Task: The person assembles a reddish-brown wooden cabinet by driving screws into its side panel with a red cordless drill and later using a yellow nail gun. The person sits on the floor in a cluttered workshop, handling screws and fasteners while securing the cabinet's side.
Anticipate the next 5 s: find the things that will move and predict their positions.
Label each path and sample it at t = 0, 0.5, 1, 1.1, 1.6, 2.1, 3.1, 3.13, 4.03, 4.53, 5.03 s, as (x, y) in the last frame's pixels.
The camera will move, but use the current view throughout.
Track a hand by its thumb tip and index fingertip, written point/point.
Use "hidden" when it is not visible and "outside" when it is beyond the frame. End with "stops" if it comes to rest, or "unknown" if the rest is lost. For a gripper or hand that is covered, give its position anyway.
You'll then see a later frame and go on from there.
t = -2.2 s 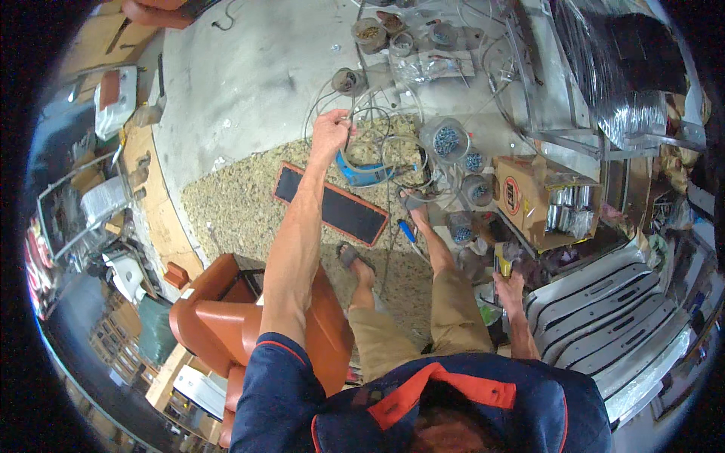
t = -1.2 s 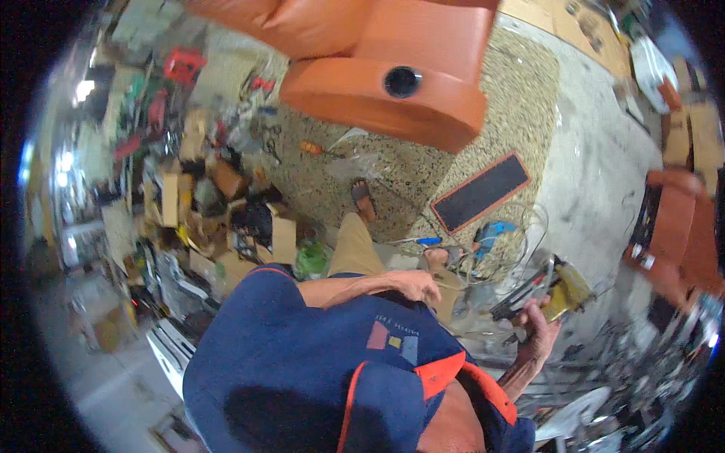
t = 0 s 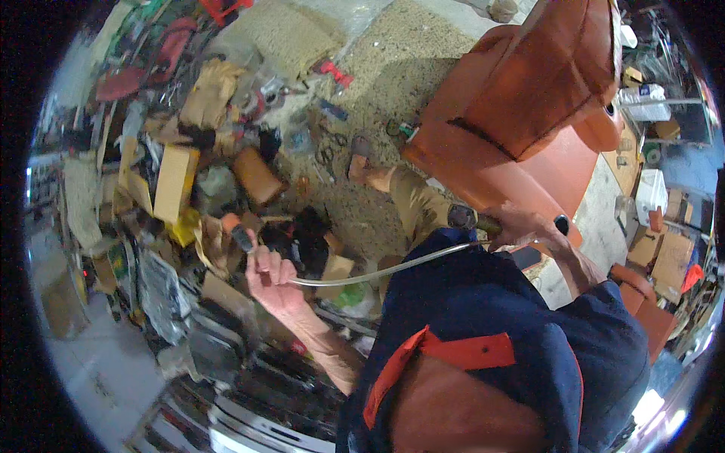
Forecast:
yellow pneumatic nail gun: (467, 219) (430, 70) (451, 21) outside outside outside (217, 36) (223, 36) (364, 99) (357, 94) (379, 100)
clear air hose with orange coupler: (304, 282) (339, 30) (387, 20) (391, 19) (368, 4) (306, 9) (305, 44) (313, 51) (382, 111) (374, 102) (358, 88)
left hand: (252, 264)/(252, 236) outside outside outside outside outside (303, 5)/(296, 15) (313, 13)/(305, 22) (380, 96)/(380, 103) (370, 89)/(371, 91) (379, 83)/(382, 86)
right hand: (494, 248)/(486, 229) (432, 108)/(441, 107) (428, 18)/(420, 20) outside outside outside (231, 28)/(235, 26) (239, 33)/(243, 31) (362, 109)/(363, 106) (358, 103)/(358, 102) (381, 97)/(378, 100)

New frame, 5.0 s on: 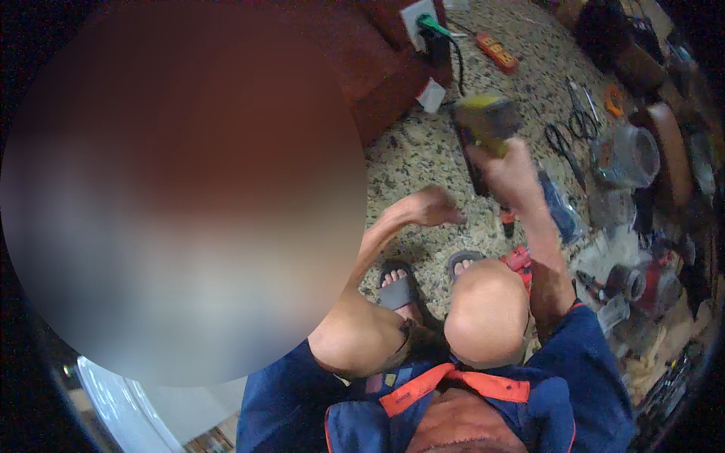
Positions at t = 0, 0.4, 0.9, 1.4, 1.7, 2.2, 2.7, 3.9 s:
yellow pneumatic nail gun: (487, 127) (436, 181) stops
clear air hose with orange coupler: (507, 222) (489, 212) hidden hidden hidden (495, 211) stops
reddish-brown armchair with fabric back panel: (368, 74) (368, 74) (244, 118) (248, 113) (245, 117) (297, 120) (295, 121) (215, 97)
left hand: (454, 224)/(448, 219) (279, 222)/(280, 219) (247, 219)/(253, 216) (245, 217)/(246, 213) (248, 217)/(246, 218) (255, 213)/(253, 214) (253, 213)/(256, 213) (369, 111)/(370, 105)
right hand: (476, 149)/(482, 148) (436, 181)/(438, 169) (397, 63)/(402, 65) (401, 67)/(404, 65) (400, 70)/(403, 68) (410, 68)/(415, 62) (411, 69)/(415, 65) (395, 73)/(402, 71)

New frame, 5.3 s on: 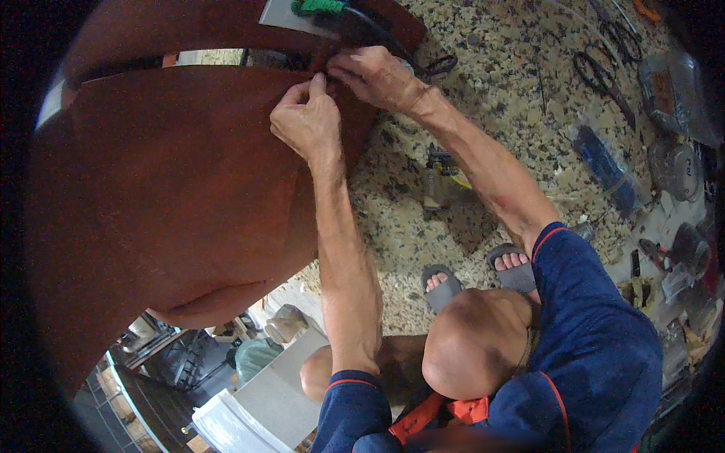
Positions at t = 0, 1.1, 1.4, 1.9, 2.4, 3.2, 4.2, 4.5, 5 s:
yellow pneumatic nail gun: (439, 179) (439, 179) (439, 179) (439, 179) (451, 177) (381, 109) (373, 101) stops
clear air hose with orange coupler: (531, 194) (531, 194) (531, 194) (531, 194) (531, 194) (376, 211) (377, 212) (378, 216) (370, 213)
reddish-brown armchair with fabric back panel: (187, 181) (201, 174) (205, 170) (204, 183) (199, 200) (196, 203) (182, 217) (163, 241) (167, 233)
right hand: (334, 78)/(331, 70) (334, 75)/(333, 64) (336, 75)/(337, 66) (334, 76)/(342, 66) (467, 203)/(455, 173) (358, 126)/(360, 129) (348, 122)/(350, 130) stops

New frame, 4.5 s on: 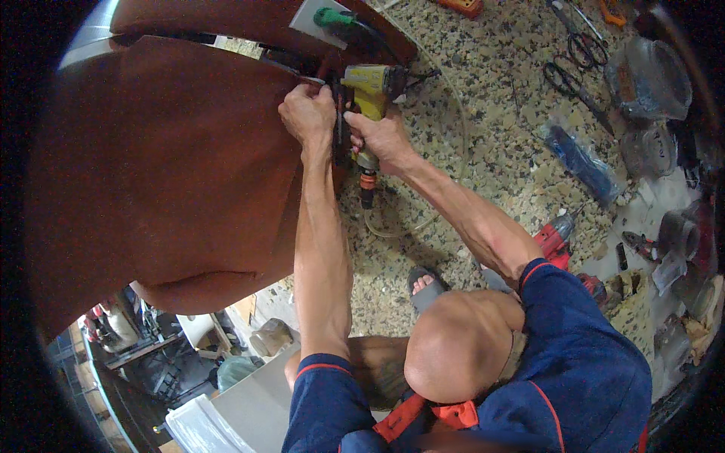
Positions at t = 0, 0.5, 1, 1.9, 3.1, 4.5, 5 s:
yellow pneumatic nail gun: (367, 99) (365, 100) (367, 99) (364, 103) (365, 103) (414, 192) (414, 192)
clear air hose with orange coupler: (367, 190) (361, 189) (364, 190) (355, 198) (350, 193) (441, 237) (441, 237)
reddish-brown armchair with fabric back panel: (181, 170) (188, 162) (207, 163) (207, 163) (207, 163) (210, 165) (188, 180)
left hand: (326, 85)/(315, 88) (324, 86)/(317, 89) (313, 118)/(315, 125) (346, 233)/(355, 221) (336, 235)/(334, 219) (330, 80)/(318, 89) (313, 124)/(305, 133)
right hand: (348, 114)/(351, 120) (346, 117)/(349, 122) (346, 116)/(347, 121) (342, 118)/(346, 121) (341, 120)/(344, 116) (366, 135)/(356, 115) (345, 120)/(335, 84)

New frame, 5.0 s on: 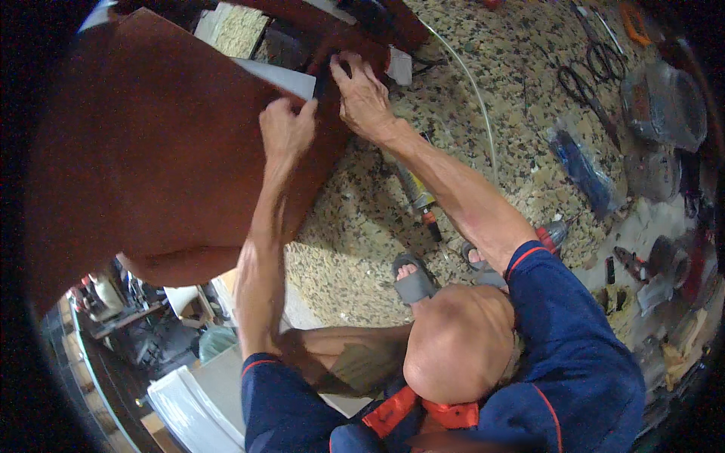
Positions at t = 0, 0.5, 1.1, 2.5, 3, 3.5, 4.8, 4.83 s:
reddish-brown armchair with fabric back panel: (176, 153) (169, 200) (185, 208) (213, 162) (205, 160) (205, 160) (205, 199) (203, 203)
long thin black strip: hidden hidden (308, 103) (345, 170) (302, 154) (287, 198) (263, 202) (262, 203)
left hand: (311, 100)/(301, 108) (94, 302)/(84, 286) (260, 217)/(247, 212) (280, 191)/(257, 171) (316, 207)/(294, 194) (284, 229)/(282, 228) (253, 238)/(254, 236) (253, 239)/(254, 237)
right hand: (345, 97)/(338, 60) (334, 98)/(338, 63) (291, 189)/(278, 180) (355, 178)/(348, 176) (293, 182)/(289, 185) (268, 145)/(264, 130) (387, 206)/(389, 197) (392, 208)/(394, 197)

